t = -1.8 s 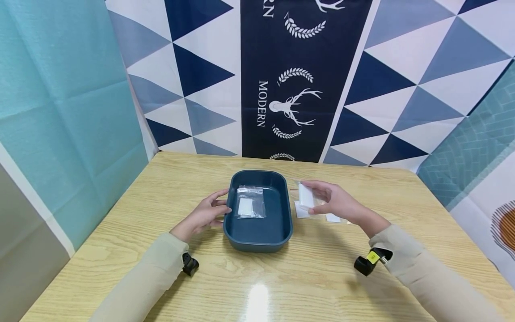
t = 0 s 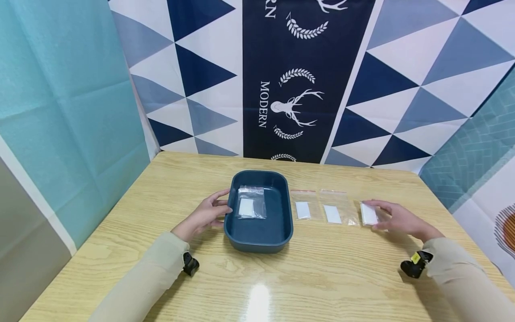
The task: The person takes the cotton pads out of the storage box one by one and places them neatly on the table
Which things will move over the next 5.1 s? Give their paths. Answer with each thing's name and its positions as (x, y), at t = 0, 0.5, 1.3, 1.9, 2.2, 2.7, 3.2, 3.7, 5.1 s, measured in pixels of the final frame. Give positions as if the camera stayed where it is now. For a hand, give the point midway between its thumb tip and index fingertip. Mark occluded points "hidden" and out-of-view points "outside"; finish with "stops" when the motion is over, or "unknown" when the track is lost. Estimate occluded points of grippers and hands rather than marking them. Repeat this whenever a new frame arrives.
right hand: (375, 215) (373, 216) (377, 210) (370, 191) (359, 187) (334, 183) (310, 179) (287, 174) (262, 165)

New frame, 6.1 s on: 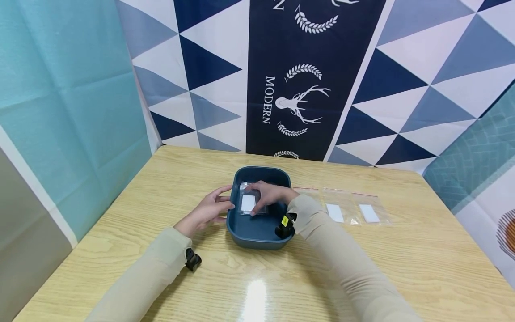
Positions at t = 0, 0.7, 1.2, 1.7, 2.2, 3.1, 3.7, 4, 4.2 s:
white cotton pad in clear zip bag: (249, 202) (248, 200) (249, 195) (248, 187) (251, 179) (269, 188) (299, 205) (311, 214) (317, 225)
right hand: (256, 201) (258, 202) (259, 198) (259, 189) (261, 181) (279, 190) (310, 205) (322, 216) (328, 225)

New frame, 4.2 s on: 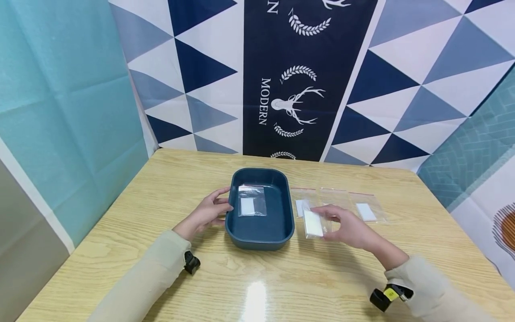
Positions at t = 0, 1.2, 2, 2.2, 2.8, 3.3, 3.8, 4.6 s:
white cotton pad in clear zip bag: (314, 224) (308, 250) stops
right hand: (325, 224) (321, 251) (323, 238) (322, 227) (313, 204) (305, 193) (295, 183) (279, 171)

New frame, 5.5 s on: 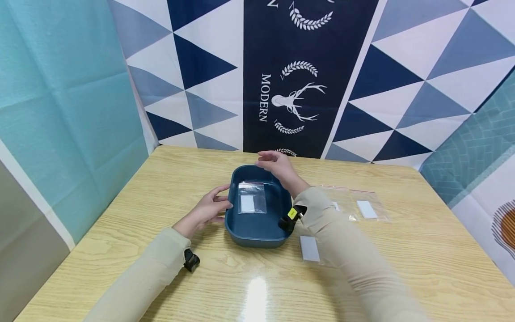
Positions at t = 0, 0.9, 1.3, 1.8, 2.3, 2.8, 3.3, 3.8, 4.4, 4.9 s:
white cotton pad in clear zip bag: (249, 202) (249, 202) (247, 203) (247, 202) (247, 195) (249, 188) (254, 179) (265, 177) (288, 191) (318, 210)
right hand: (265, 158) (254, 182) (253, 198) (256, 202) (256, 196) (258, 189) (263, 179) (274, 178) (297, 192) (327, 211)

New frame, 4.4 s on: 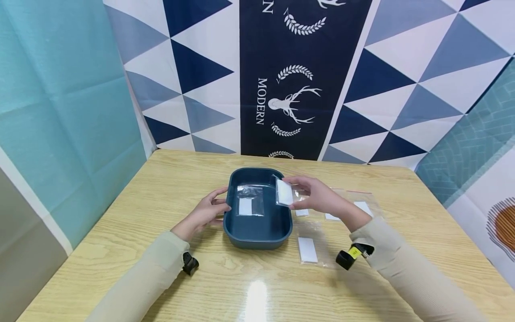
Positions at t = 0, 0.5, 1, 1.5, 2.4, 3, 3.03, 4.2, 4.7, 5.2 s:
white cotton pad in clear zip bag: (285, 192) (315, 211) (335, 230) (344, 247) (339, 249) stops
right hand: (294, 193) (324, 212) (343, 231) (352, 247) (352, 246) (341, 217) (340, 216) (299, 187) (283, 180) (268, 170)

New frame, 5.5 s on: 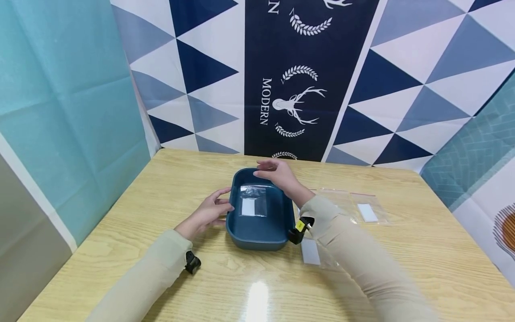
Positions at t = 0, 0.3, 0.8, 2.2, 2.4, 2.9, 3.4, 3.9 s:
white cotton pad in clear zip bag: (250, 206) (250, 206) (250, 206) (248, 196) (248, 191) (252, 187) (264, 188) (288, 189)
right hand: (264, 167) (259, 166) (255, 186) (257, 193) (257, 188) (262, 184) (274, 185) (298, 186)

